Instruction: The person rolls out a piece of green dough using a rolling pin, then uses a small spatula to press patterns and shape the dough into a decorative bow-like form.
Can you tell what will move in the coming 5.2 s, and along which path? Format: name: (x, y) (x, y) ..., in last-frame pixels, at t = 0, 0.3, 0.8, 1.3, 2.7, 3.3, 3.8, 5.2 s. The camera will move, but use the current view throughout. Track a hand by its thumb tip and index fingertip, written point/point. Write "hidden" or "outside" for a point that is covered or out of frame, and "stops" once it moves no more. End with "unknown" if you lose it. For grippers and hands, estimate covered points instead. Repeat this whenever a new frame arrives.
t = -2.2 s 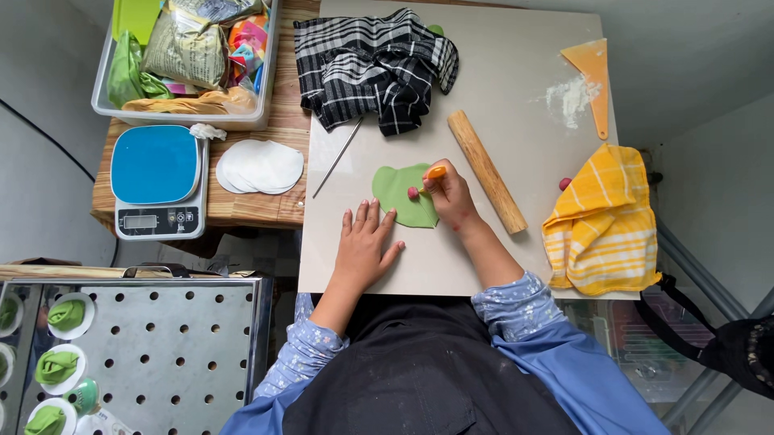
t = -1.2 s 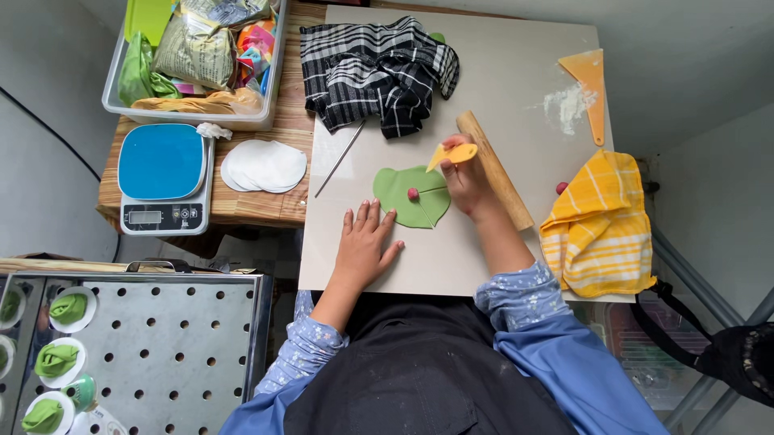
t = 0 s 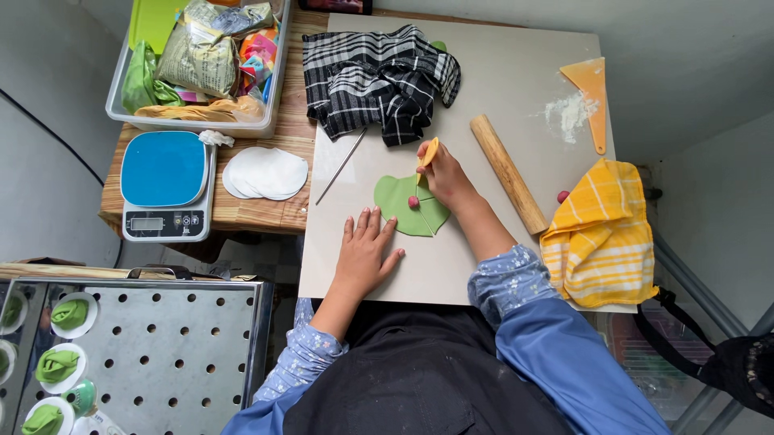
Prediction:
small orange spatula: (427, 158) (426, 140) (407, 188) (394, 191) (425, 211) (416, 212) (421, 238) (489, 192)
left hand: (403, 252)/(395, 220) (403, 252)/(392, 216) (402, 252)/(392, 218) (392, 244)/(373, 208) (392, 245)/(370, 207) (393, 245)/(371, 207) (398, 252)/(378, 209) (384, 213)/(372, 202)
right hand: (415, 169)/(420, 155) (415, 153)/(416, 136) (399, 197)/(395, 190) (389, 197)/(385, 192) (409, 217)/(411, 212) (401, 219)/(411, 209) (405, 245)/(407, 235) (437, 181)/(434, 178)

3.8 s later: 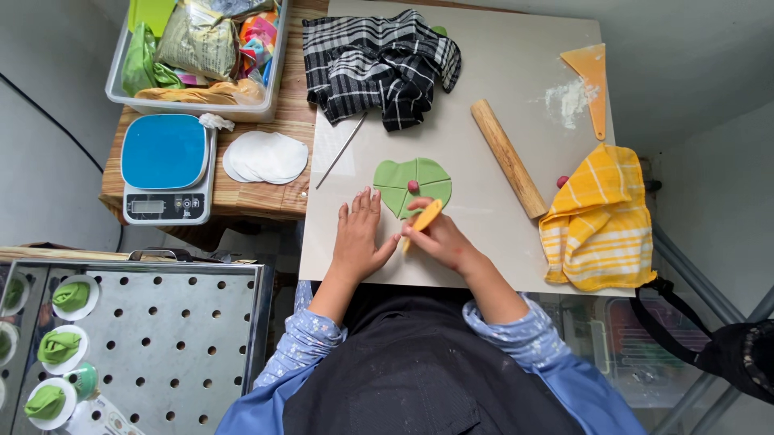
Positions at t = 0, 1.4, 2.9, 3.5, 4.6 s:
green dough sheet: (411, 187) (427, 190) (428, 174) (425, 178) (421, 174)
small orange spatula: (421, 222) (500, 177) stops
left hand: (398, 236)/(378, 193) (384, 197)/(372, 187) (411, 195)/(406, 189) stops
right hand: (405, 227)/(407, 218) (437, 164)/(434, 161) (415, 175)/(417, 168) (417, 175)/(416, 170) (419, 177)/(420, 177)

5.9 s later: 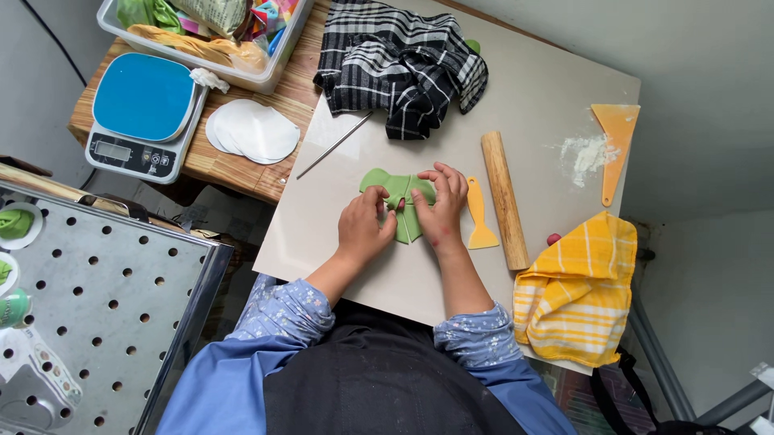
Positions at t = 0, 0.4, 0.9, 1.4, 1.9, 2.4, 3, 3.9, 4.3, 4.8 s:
left hand: (392, 217)/(386, 199) (393, 217)/(386, 200) (391, 218)/(383, 202) (389, 220)/(384, 204) (411, 240)/(394, 212) (397, 222)/(392, 218) (392, 219)/(389, 217) stops
right hand: (414, 192)/(422, 179) (440, 201)/(456, 184) (431, 216)/(440, 209) (430, 208)/(435, 211) (432, 195)/(429, 189) (421, 197)/(418, 186) (408, 184)/(405, 182) (409, 191)/(397, 182) (411, 189)/(401, 172) (408, 190)/(412, 167)

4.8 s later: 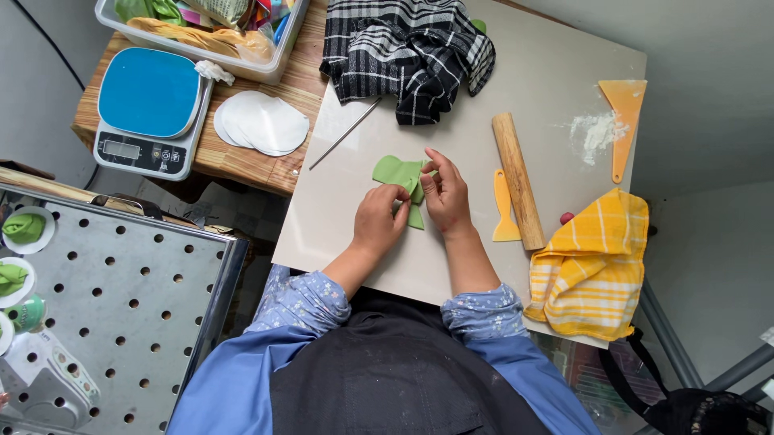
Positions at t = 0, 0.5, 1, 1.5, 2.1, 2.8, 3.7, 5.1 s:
thin metal chopstick: (345, 134) (345, 134) (345, 134) (345, 134) (348, 131) (416, 162) (463, 155) (452, 163)
left hand: (407, 203)/(405, 199) (405, 205)/(403, 200) (404, 205)/(402, 194) (404, 205)/(396, 185) (325, 164)/(310, 161) (389, 206)/(384, 210) (415, 237)/(413, 208) (416, 236)/(413, 204)
right hand: (424, 174)/(427, 151) (425, 173)/(436, 149) (425, 173)/(436, 149) (425, 173)/(437, 149) (434, 168)/(438, 150) (424, 173)/(431, 150) (442, 167)/(438, 174) (433, 169)/(429, 174)

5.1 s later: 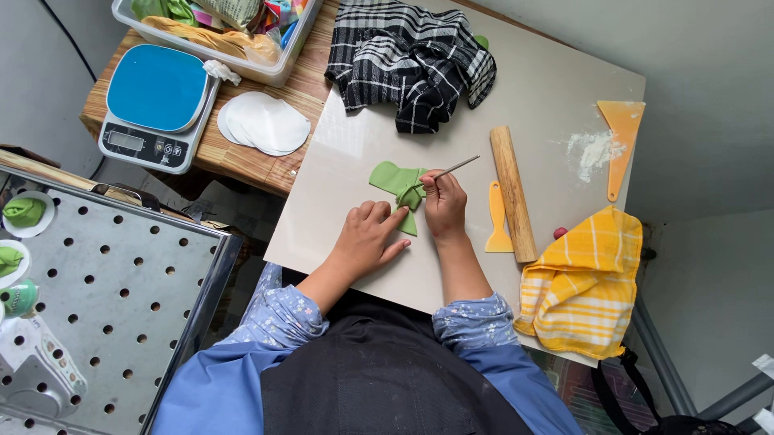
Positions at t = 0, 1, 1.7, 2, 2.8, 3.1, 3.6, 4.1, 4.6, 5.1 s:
thin metal chopstick: (447, 172) (439, 176) (434, 178) (432, 182) (421, 186) (423, 187) (423, 188) (428, 185) (470, 175) (460, 177)
left hand: (408, 242)/(407, 210) (402, 238)/(399, 211) (402, 237)/(398, 213) (402, 235)/(397, 213) (398, 232)/(390, 213) (399, 232)/(390, 213) (398, 232)/(391, 214) (399, 232)/(391, 215) (399, 233)/(393, 208) (402, 240)/(399, 204)
right hand: (428, 176)/(424, 180) (423, 187)/(421, 196) (416, 191)/(415, 198) (411, 192)/(412, 198) (402, 196)/(402, 202) (405, 194)/(405, 202) (407, 194)/(406, 201) (412, 193)/(412, 201) (448, 173)/(437, 177) (434, 176)/(423, 179)

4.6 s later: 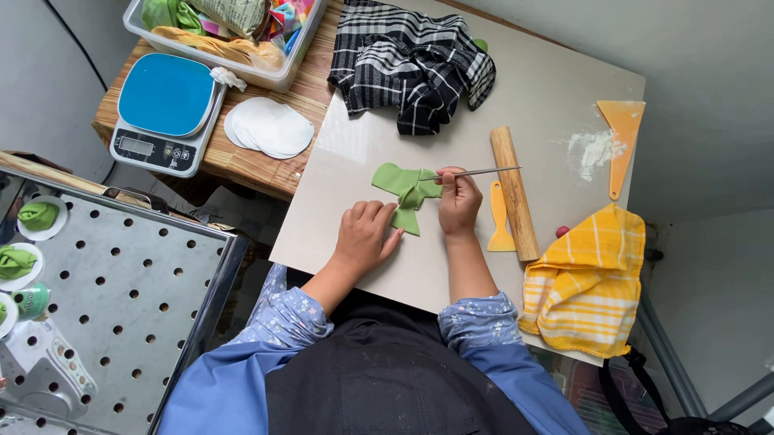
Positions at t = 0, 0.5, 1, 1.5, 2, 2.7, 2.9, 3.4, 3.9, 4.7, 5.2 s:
thin metal chopstick: (470, 173) (460, 175) (461, 171) (467, 166) (456, 169) (474, 163) (465, 160) (465, 164) (464, 168) (477, 169) (455, 175)
left hand: (401, 232)/(395, 207) (404, 238)/(401, 203) (405, 240)/(401, 201) (405, 239)/(406, 203) (405, 240)/(403, 204) (403, 234)/(397, 197) (418, 230)/(406, 186) (421, 233)/(410, 190) (422, 234)/(410, 191) (407, 212)/(384, 174) (397, 215)/(384, 171)
right hand: (448, 171)/(438, 175) (434, 175)/(424, 177) (436, 174)/(424, 180) (444, 166)/(432, 174) (434, 170)/(426, 176) (453, 165)/(439, 175) (446, 166)/(434, 179) (443, 168)/(431, 177) (438, 170)/(428, 178) (455, 163)/(445, 164) (430, 175)/(426, 178)

